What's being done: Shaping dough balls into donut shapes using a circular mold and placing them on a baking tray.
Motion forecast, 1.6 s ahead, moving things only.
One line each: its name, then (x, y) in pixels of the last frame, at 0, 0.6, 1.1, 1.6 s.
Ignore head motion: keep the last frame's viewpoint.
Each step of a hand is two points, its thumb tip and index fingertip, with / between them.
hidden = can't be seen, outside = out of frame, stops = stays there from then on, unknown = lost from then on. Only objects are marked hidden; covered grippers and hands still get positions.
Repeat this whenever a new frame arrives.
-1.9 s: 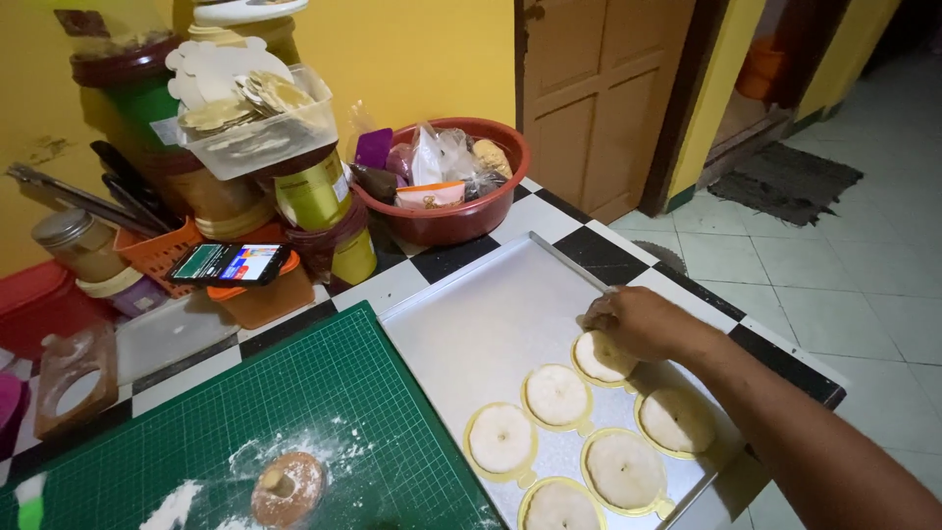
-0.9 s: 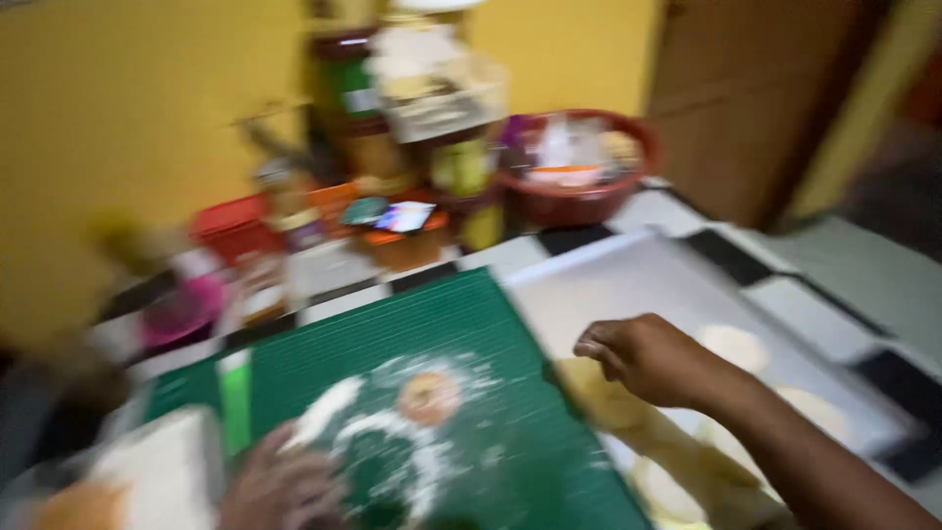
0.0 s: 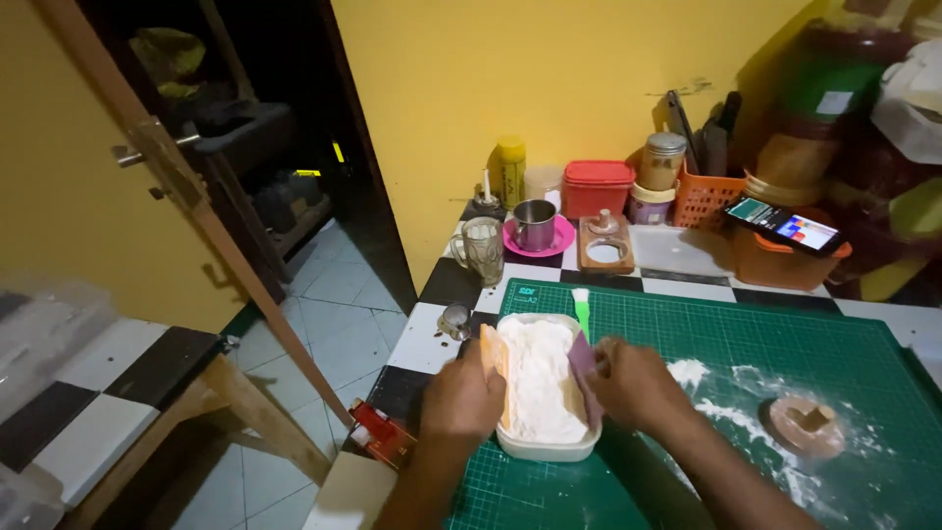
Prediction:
left hand: (496, 371)/(482, 356) (512, 365)/(484, 344) (241, 488)/(235, 472) outside
right hand: (579, 373)/(587, 367) (586, 374)/(591, 367) (548, 302)/(558, 319) (290, 342)/(305, 347)

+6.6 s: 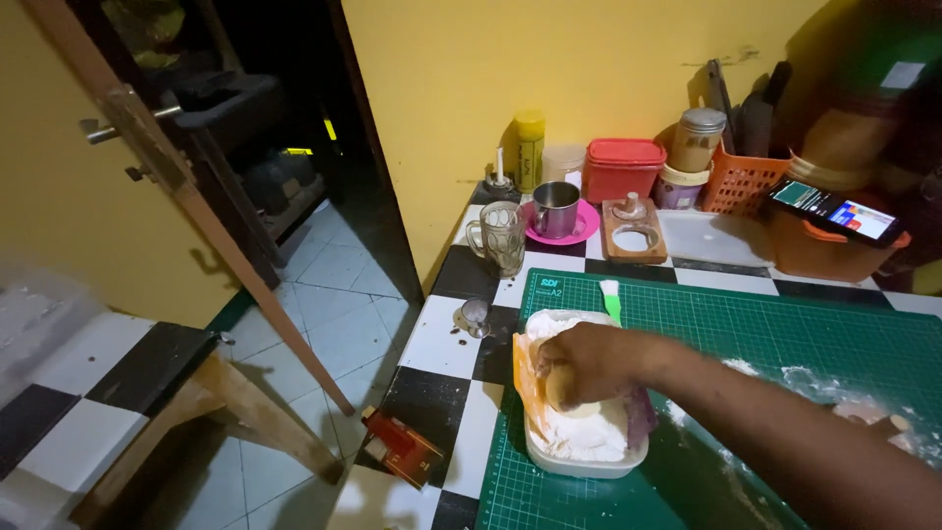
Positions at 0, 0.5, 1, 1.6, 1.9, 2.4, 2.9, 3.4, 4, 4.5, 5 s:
round wooden press mold: (871, 423) hidden hidden (870, 440) (817, 468) (811, 476) (817, 479) stops
piece of donut dough: (571, 389) (778, 413) outside outside stops
right hand: (567, 404)/(549, 375) (667, 410)/(641, 384) (817, 456)/(768, 428) (871, 437)/(843, 427) (806, 477)/(791, 443) (804, 497)/(789, 462) (799, 481)/(781, 461) (794, 477)/(787, 474) (795, 475)/(781, 455) (788, 477)/(780, 458) (800, 475)/(799, 464)

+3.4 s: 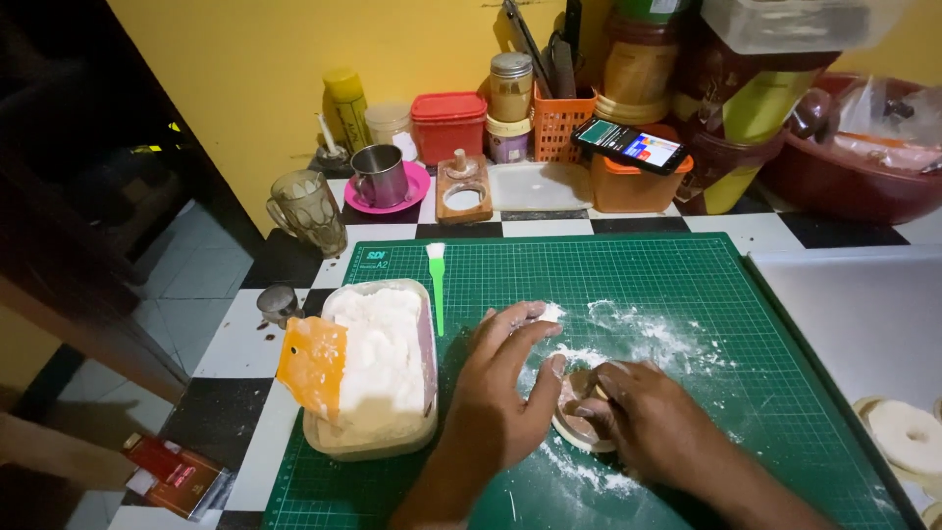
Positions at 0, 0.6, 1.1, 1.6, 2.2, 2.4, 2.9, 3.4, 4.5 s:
round wooden press mold: (587, 406) (587, 402) (584, 405) (591, 401) (579, 405) (581, 408) (584, 412) (662, 350) (658, 344)
piece of donut dough: (580, 440) (580, 440) (580, 440) (580, 440) (580, 440) (580, 440) (580, 440) (580, 440) (572, 394)
left hand: (557, 365)/(557, 329) (557, 365)/(556, 331) (553, 363)/(554, 333) (531, 352)/(537, 326) (525, 348)/(527, 323) (524, 348)/(526, 323) (526, 350)/(528, 328) stops
right hand: (581, 404)/(582, 401) (582, 401)/(573, 385) (580, 405)/(576, 388) (591, 400)/(593, 389) (578, 407)/(576, 397) (582, 414)/(577, 395) (584, 452)/(584, 396) (665, 345)/(664, 334) (608, 430)/(586, 408)

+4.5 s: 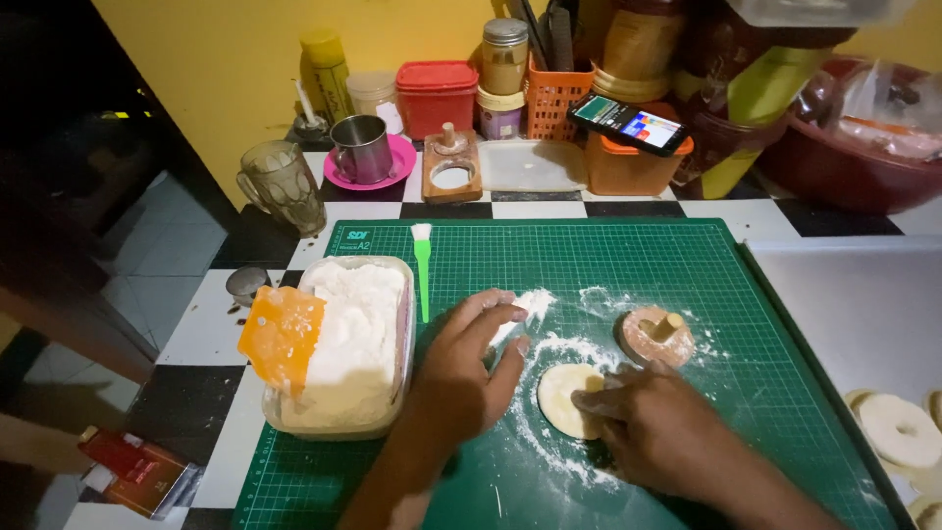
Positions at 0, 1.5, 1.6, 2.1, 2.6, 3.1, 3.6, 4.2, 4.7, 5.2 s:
piece of donut dough: (571, 399) (570, 412) (558, 393) (555, 408) (567, 418) (571, 417) (563, 399) (572, 409) (568, 413) (585, 407)
right hand: (597, 423)/(575, 401) (589, 443)/(574, 405) (575, 422)/(553, 387) (573, 430)/(552, 400) (583, 428)/(568, 414) (586, 428)/(576, 421) (587, 445)/(559, 398) (600, 451)/(567, 397) (572, 390)/(557, 362) (594, 408)/(585, 393)

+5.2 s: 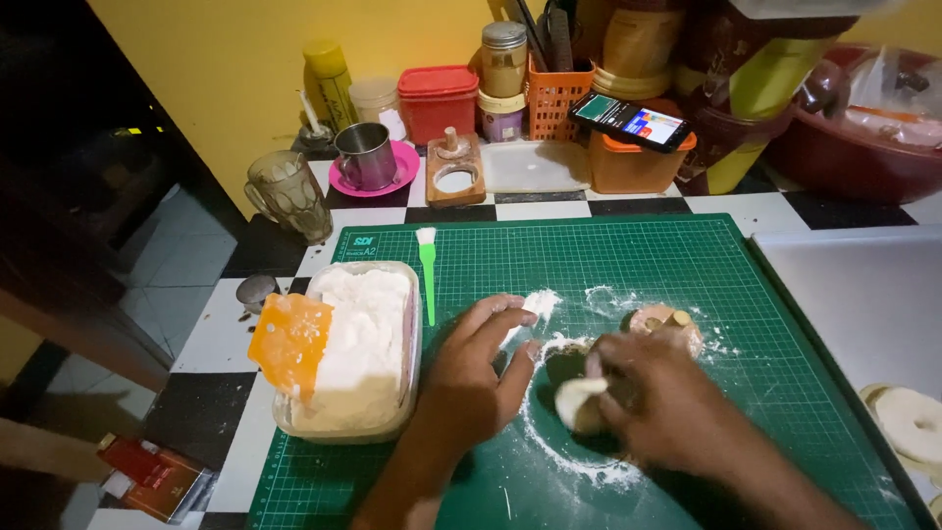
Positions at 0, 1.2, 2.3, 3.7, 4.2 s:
piece of donut dough: (583, 402) (566, 386) (559, 389) (571, 402) (545, 416)
right hand: (601, 405)/(592, 390) (606, 435)/(567, 390) (600, 460)/(564, 388) (568, 418)/(585, 360) (652, 347)/(665, 303)

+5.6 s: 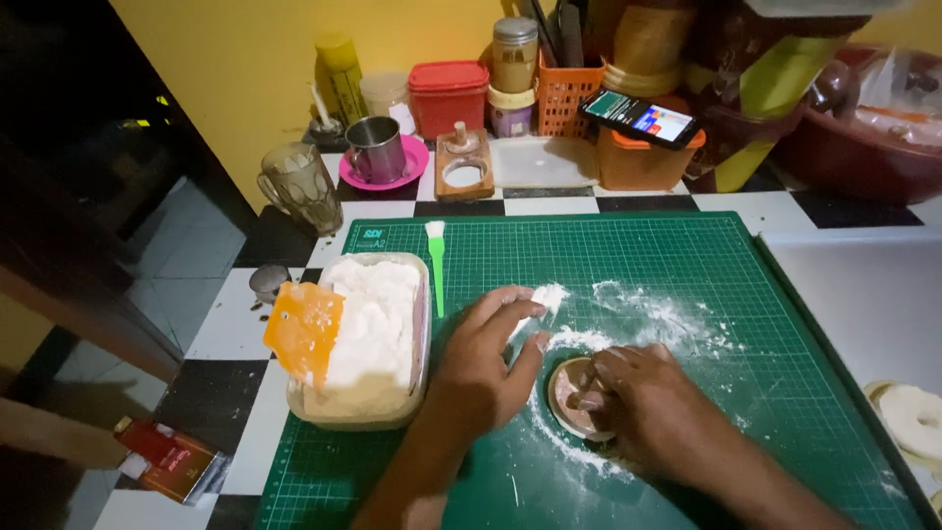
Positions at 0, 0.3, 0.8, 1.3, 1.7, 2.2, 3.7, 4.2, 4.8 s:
round wooden press mold: (586, 395) (585, 393) (581, 395) (579, 393) (580, 390) (644, 340) (641, 327) stops
left hand: (539, 337)/(543, 310) (541, 337)/(544, 311) (536, 338)/(542, 313) (538, 338)/(541, 310) (538, 336)/(541, 309) (540, 338)/(544, 314) outside outside (602, 107)/(604, 92)
right hand: (596, 431)/(587, 403) (597, 416)/(597, 392) (586, 411)/(582, 387) (596, 404)/(587, 398) (585, 417)/(583, 387) (653, 344)/(646, 308) unknown

